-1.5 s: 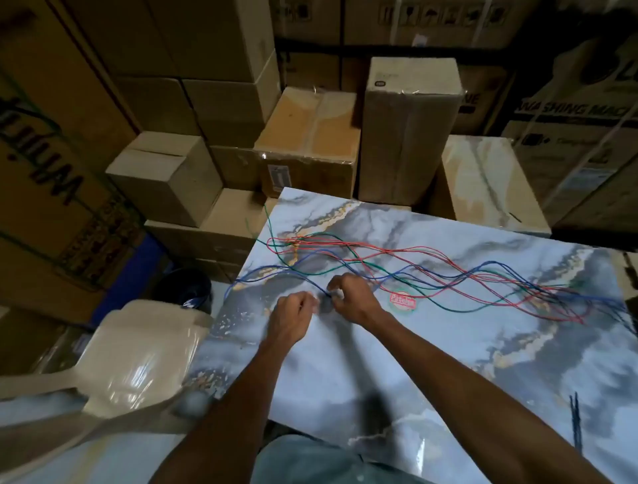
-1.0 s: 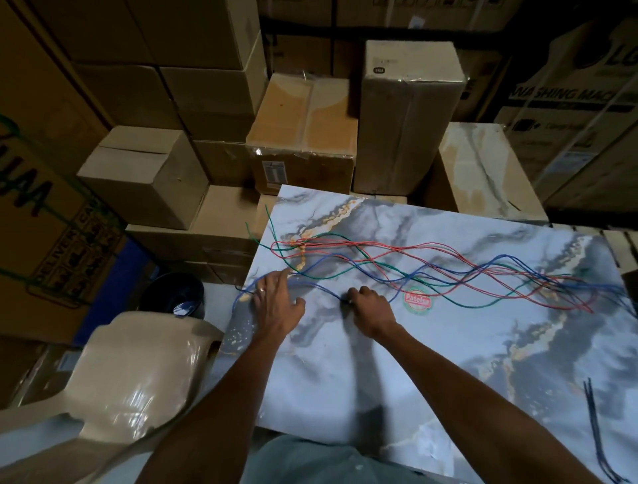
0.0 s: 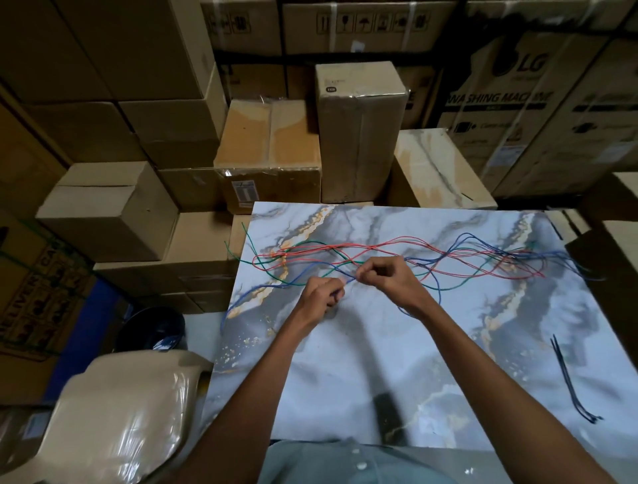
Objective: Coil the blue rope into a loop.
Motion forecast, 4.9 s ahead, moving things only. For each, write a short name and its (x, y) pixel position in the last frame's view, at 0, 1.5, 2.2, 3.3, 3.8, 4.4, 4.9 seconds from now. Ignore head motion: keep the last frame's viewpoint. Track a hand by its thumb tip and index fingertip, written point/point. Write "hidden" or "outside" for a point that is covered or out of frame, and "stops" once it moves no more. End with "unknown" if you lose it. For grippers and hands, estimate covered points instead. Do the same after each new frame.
blue rope: (431, 263) (467, 260) (463, 284) (542, 161) (483, 244) (482, 255) (476, 290)
left hand: (345, 282)/(336, 299) (367, 339)/(375, 338) (400, 317)/(409, 314) (449, 271)/(461, 275) (455, 266)/(452, 268) (435, 323)/(443, 331) (415, 327)/(423, 345)
right hand: (359, 277)/(357, 281) (443, 292)/(442, 293) (450, 255)/(456, 258) (611, 90)/(570, 98) (510, 201)/(499, 195) (511, 220)/(507, 224) (469, 283)/(469, 284)

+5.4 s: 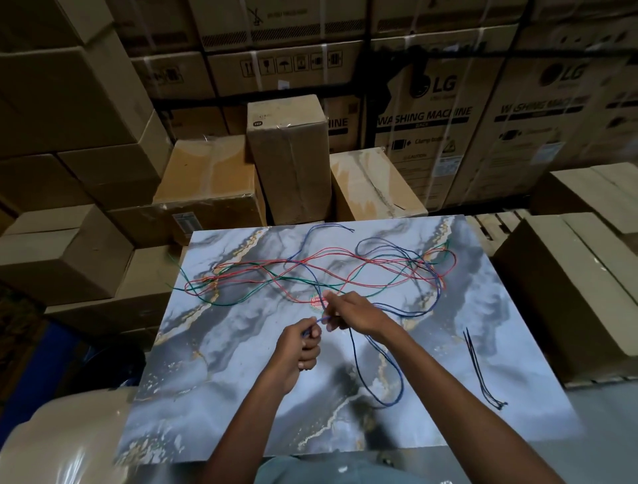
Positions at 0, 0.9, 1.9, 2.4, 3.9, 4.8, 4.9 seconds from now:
blue rope: (401, 312) (401, 313) (402, 312) (389, 311) (346, 308) (312, 329) (309, 330)
left hand: (313, 322)/(312, 338) (303, 297)/(321, 296) (320, 286)/(339, 282) (300, 283)/(311, 264) (346, 342)/(339, 346) (277, 287)/(292, 280) (280, 288)/(294, 279)
right hand: (323, 291)/(324, 322) (323, 301)/(318, 312) (332, 311)/(333, 329) (322, 326)/(317, 345) (340, 264)/(347, 284) (328, 338)/(324, 356) (325, 339)/(323, 358)

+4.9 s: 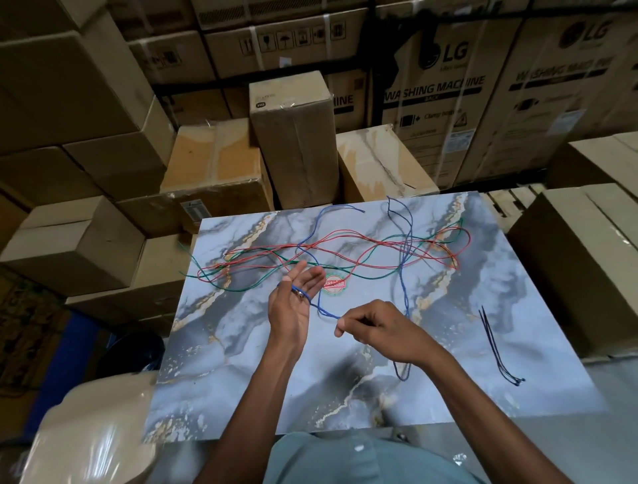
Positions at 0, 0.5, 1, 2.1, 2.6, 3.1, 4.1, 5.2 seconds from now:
blue rope: (324, 312) (343, 324) (360, 321) (317, 292) (340, 313) (317, 301) (326, 313) (349, 324)
left hand: (292, 271)/(307, 262) (326, 299)/(348, 295) (366, 310)/(387, 337) (299, 257)/(314, 243) (343, 312)/(375, 315) (318, 296)/(325, 311) (288, 273)/(301, 262) (327, 303)/(318, 337)
right hand: (341, 321)/(339, 339) (352, 315)/(359, 332) (353, 260)/(359, 273) (344, 307)/(354, 324) (338, 269)/(345, 284) (332, 277)/(340, 290) (339, 321)/(342, 341) (345, 283)/(335, 292)

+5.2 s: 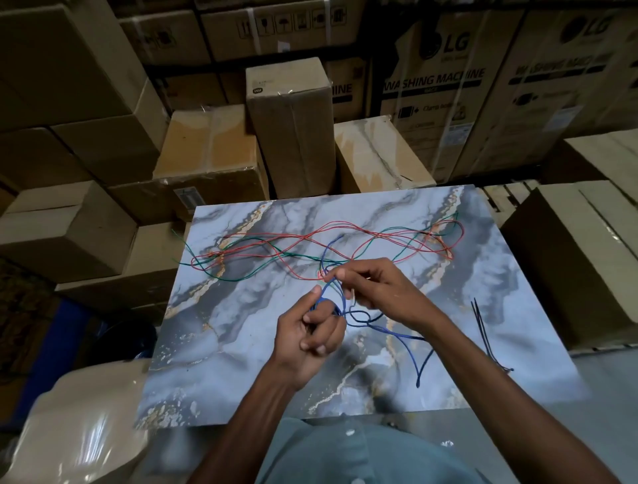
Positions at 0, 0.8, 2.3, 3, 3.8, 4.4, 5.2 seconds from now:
blue rope: (344, 311) (325, 310) (318, 293) (292, 292) (257, 267) (240, 277) (275, 310)
left hand: (322, 291)/(313, 324) (320, 280)/(358, 279) (305, 261)/(336, 263) (281, 261)/(320, 286) (234, 240)/(270, 234) (228, 251)/(262, 256) (272, 302)/(305, 332)
right hand: (341, 271)/(331, 280) (345, 274)/(327, 282) (343, 286)/(339, 295) (281, 255)/(284, 261) (285, 297)/(278, 307) (276, 294)/(277, 308) (279, 270)/(267, 270)

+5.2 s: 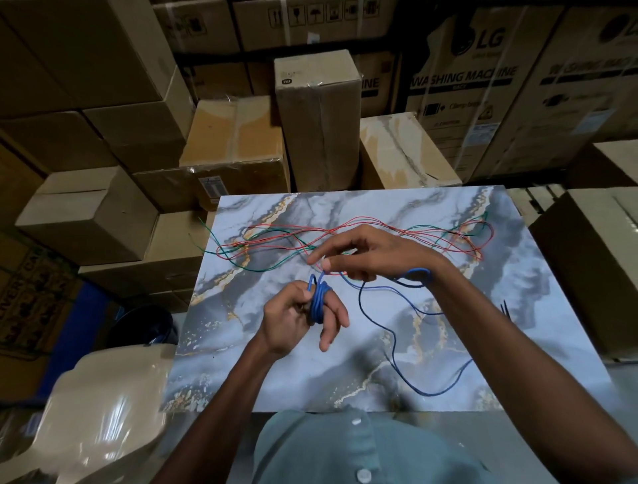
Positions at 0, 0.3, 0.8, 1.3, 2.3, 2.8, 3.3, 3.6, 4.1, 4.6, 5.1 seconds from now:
blue rope: (319, 301) (331, 307) (351, 327) (341, 314) (353, 301) (332, 274) (323, 276) (315, 275) (330, 291) (297, 262) (316, 276)
left hand: (316, 294)/(349, 325) (328, 301)/(362, 326) (355, 320)/(376, 343) (343, 301)/(347, 314) (351, 311)/(353, 323) (292, 287)/(294, 309) (319, 280)/(316, 305) (313, 277)/(311, 298) (319, 266)/(346, 267) (280, 240)/(303, 223) (306, 253)/(319, 241)
right hand: (325, 261)/(312, 260) (340, 277)/(327, 281) (357, 298)/(337, 286) (355, 345)/(362, 317) (368, 263)/(369, 272) (372, 264)/(366, 274) (356, 247)/(361, 254) (348, 251)/(329, 243) (325, 267)/(337, 283) (334, 292)/(333, 316) (345, 307)/(364, 318)

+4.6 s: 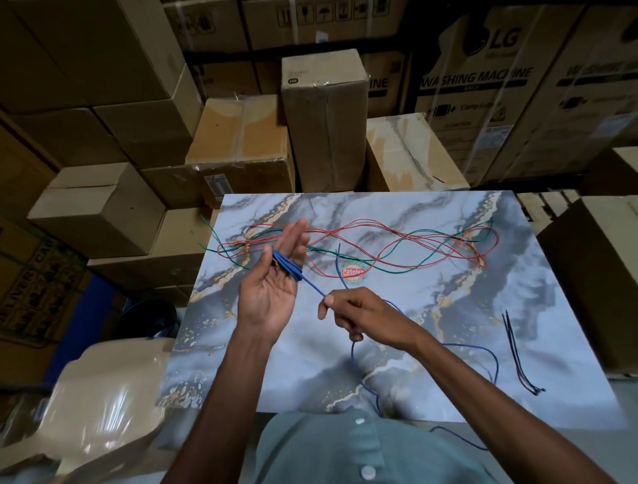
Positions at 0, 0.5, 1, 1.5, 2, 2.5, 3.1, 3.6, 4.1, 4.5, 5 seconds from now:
blue rope: (289, 265) (307, 280) (343, 312) (330, 295) (279, 269) (279, 272) (342, 311) (346, 302) (295, 283) (274, 283) (327, 305)
left hand: (273, 243)/(297, 227) (298, 257)/(313, 245) (339, 301)/(376, 315) (311, 274)/(317, 287) (262, 250)/(264, 246) (261, 251)/(277, 245) (335, 293)/(372, 310) (349, 295)/(372, 306) (278, 265)/(280, 260) (261, 266)/(275, 256) (327, 299)/(352, 307)
right hand: (325, 297)/(324, 321) (332, 313)/(351, 325) (340, 274)/(348, 275) (341, 289)/(338, 302) (346, 299)/(333, 287) (339, 308)/(328, 310) (343, 294)/(354, 296) (346, 265)/(349, 271) (330, 308)/(317, 310) (336, 316)/(329, 324) (336, 277)/(339, 292)

